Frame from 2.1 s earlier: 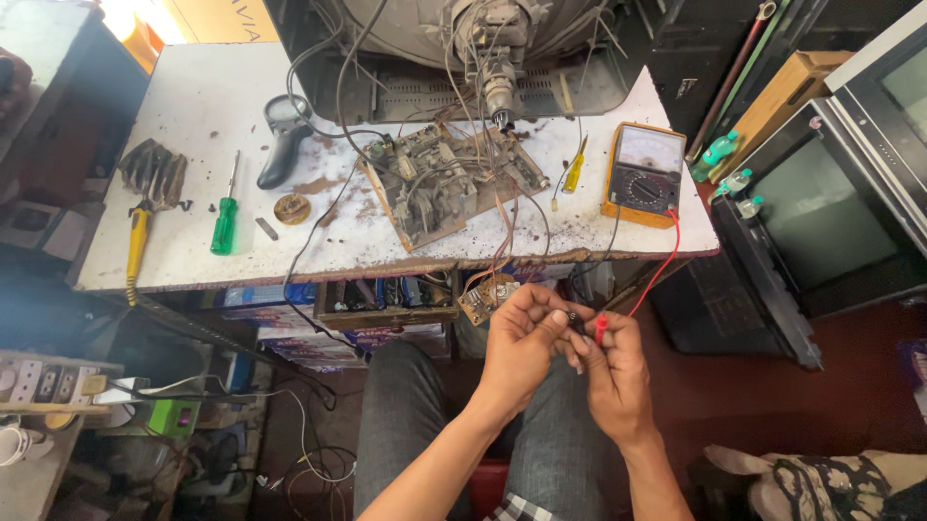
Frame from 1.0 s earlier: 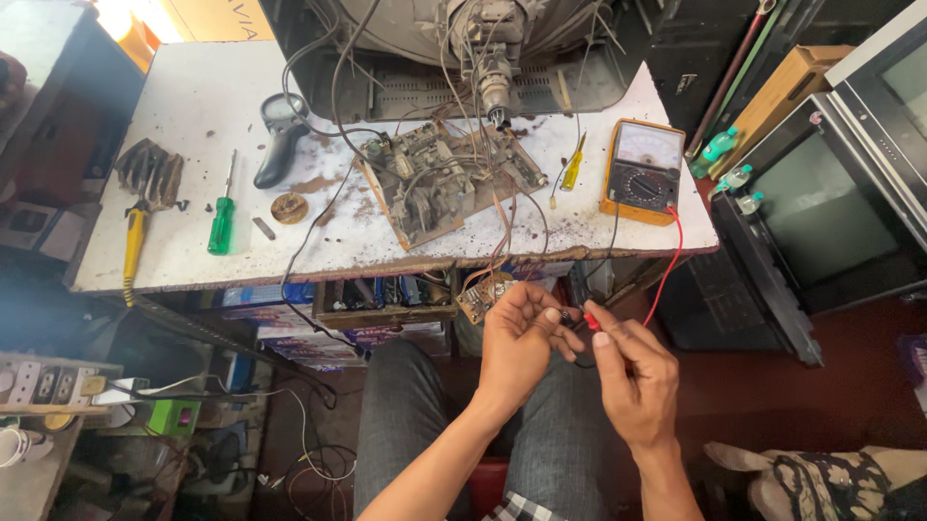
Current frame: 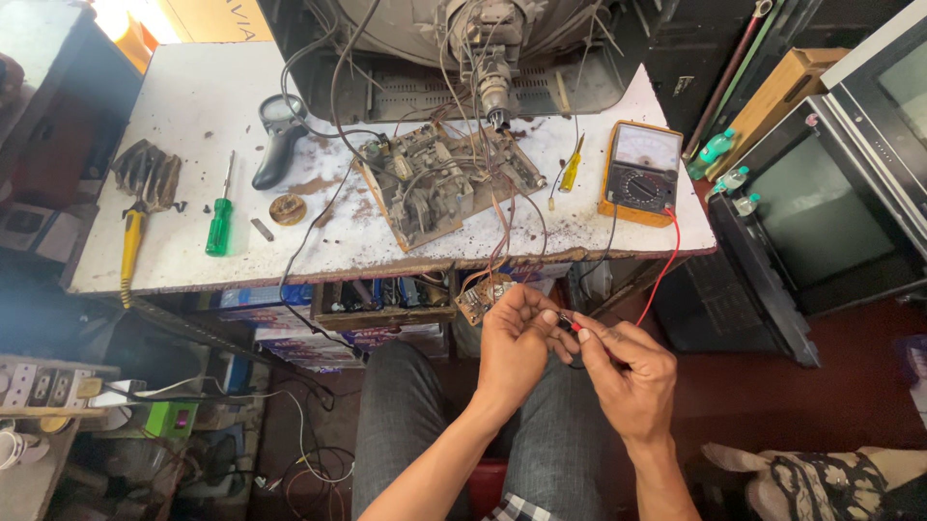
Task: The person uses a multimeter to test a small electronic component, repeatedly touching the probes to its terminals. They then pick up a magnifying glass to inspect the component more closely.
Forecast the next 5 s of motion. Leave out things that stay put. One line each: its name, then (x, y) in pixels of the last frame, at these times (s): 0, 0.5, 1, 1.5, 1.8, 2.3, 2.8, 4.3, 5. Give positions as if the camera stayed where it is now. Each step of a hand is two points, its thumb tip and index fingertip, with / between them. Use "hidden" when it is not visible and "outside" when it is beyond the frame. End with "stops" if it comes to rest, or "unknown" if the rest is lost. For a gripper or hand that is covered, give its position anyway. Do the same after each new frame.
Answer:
black multimeter probe: (563, 324) (560, 327) (559, 327) (559, 325) (570, 321) (570, 321) (568, 322) (573, 328) (602, 312)
right hand: (583, 334)/(582, 312) (582, 337)/(578, 314) (583, 338)/(579, 315) (581, 337)/(577, 316) (598, 330)/(588, 314) (596, 328)/(591, 309) (589, 331)/(589, 307) (608, 335)/(591, 335) (574, 328)/(570, 322)

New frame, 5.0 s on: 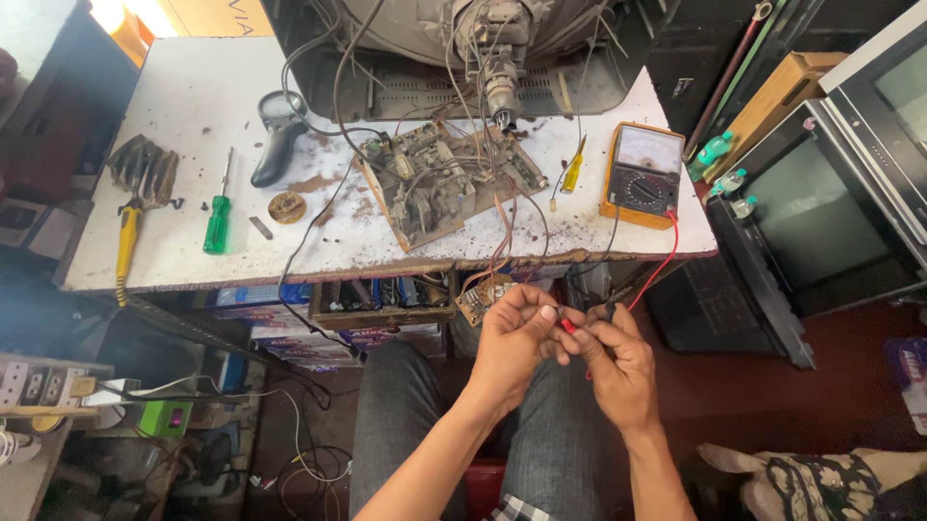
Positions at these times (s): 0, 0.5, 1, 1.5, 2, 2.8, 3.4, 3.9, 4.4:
red multimeter probe: (568, 326) (561, 318) (560, 318) (563, 319) (560, 322) (560, 319) (558, 322) (543, 327) (549, 326)
black multimeter probe: (603, 314) (623, 318) (571, 324) (573, 325) (573, 328) (572, 326) (585, 322) (649, 289) (604, 307)
small electronic component: (556, 310) (548, 307) (550, 312) (551, 313) (550, 315) (551, 314) (548, 316) (526, 315) (536, 318)
left hand: (551, 304)/(552, 306) (546, 303)/(548, 303) (546, 309)/(549, 306) (549, 310)/(552, 309) (547, 311)/(550, 312) (548, 312)/(551, 313) (544, 313)/(544, 310) (522, 311)/(523, 312) (533, 315)/(533, 313)
right hand: (574, 331)/(570, 325) (616, 327)/(648, 299) (581, 330)/(576, 305) (581, 331)/(578, 308) (580, 332)/(577, 308) (580, 333)/(576, 307) (598, 327)/(599, 300) (659, 292)/(661, 287) (550, 353)/(549, 325)

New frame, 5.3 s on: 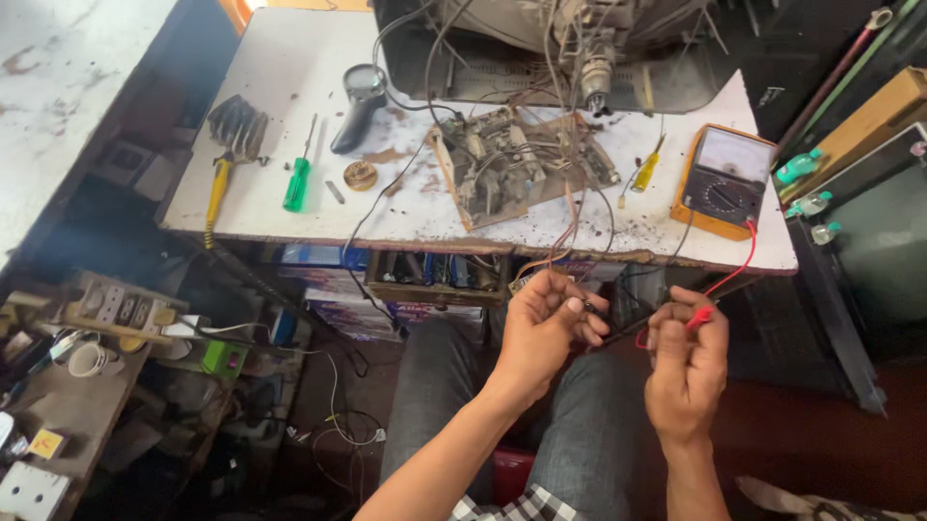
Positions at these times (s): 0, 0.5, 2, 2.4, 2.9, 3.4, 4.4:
red multimeter probe: (698, 318) (631, 326) (626, 321) (591, 344) (622, 344) hidden hidden
black multimeter probe: (597, 330) (609, 317) (607, 322) (574, 341) hidden hidden hidden
small electronic component: (585, 304) (596, 309) (604, 314) (563, 332) hidden hidden (430, 266)
black magnifying glass: (359, 107) (359, 107) (359, 107) (359, 107) (359, 107) (359, 107) (517, 299)
left hand: (581, 299)/(581, 297) (592, 306)/(590, 299) (598, 312)/(604, 311) (557, 329)/(555, 328) (396, 313)/(393, 312) (349, 356)/(353, 347) (420, 273)/(419, 259)
right hand: (671, 321)/(678, 294) (630, 332)/(632, 301) (634, 331)/(638, 303) (586, 358)/(578, 331) (608, 350)/(620, 353) (361, 181)/(367, 173) (486, 324)/(481, 284)

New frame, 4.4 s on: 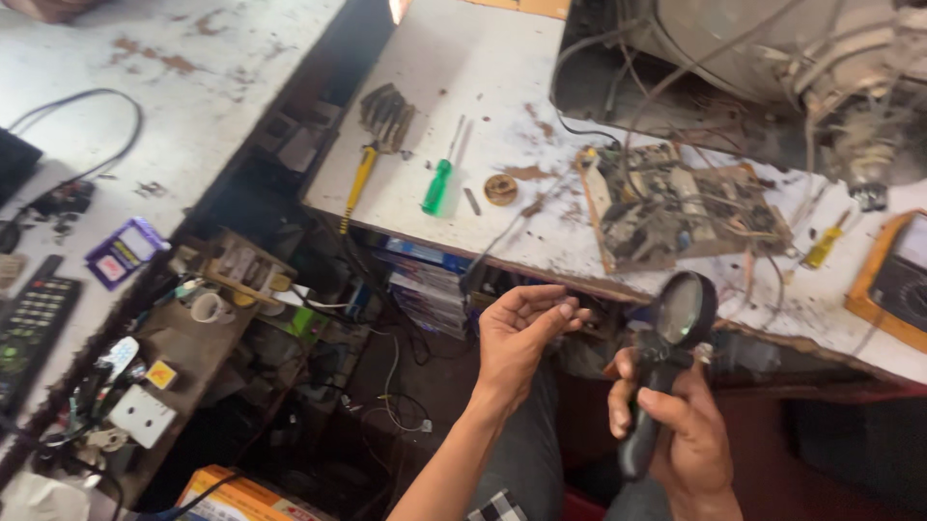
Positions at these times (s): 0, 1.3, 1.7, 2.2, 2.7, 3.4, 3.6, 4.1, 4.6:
small electronic component: (575, 302) hidden hidden hidden hidden (452, 230) hidden hidden hidden
black magnifying glass: (665, 362) (675, 416) (675, 421) (677, 424) (679, 426) (635, 428) (640, 432) (593, 407) (559, 308)
left hand: (564, 308)/(563, 292) (659, 346)/(662, 328) (661, 347)/(664, 329) (660, 349)/(665, 333) (661, 351)/(666, 334) (460, 227)/(459, 222) (450, 222)/(451, 211) (504, 347)/(501, 340) (506, 421)/(506, 413)
right hand: (647, 391)/(638, 340) (636, 443)/(737, 420) (635, 447)/(735, 422) (635, 447)/(736, 425) (636, 447)/(734, 425) (654, 408)/(697, 379) (650, 412)/(691, 384) (575, 441)/(613, 403) (545, 322)/(571, 297)

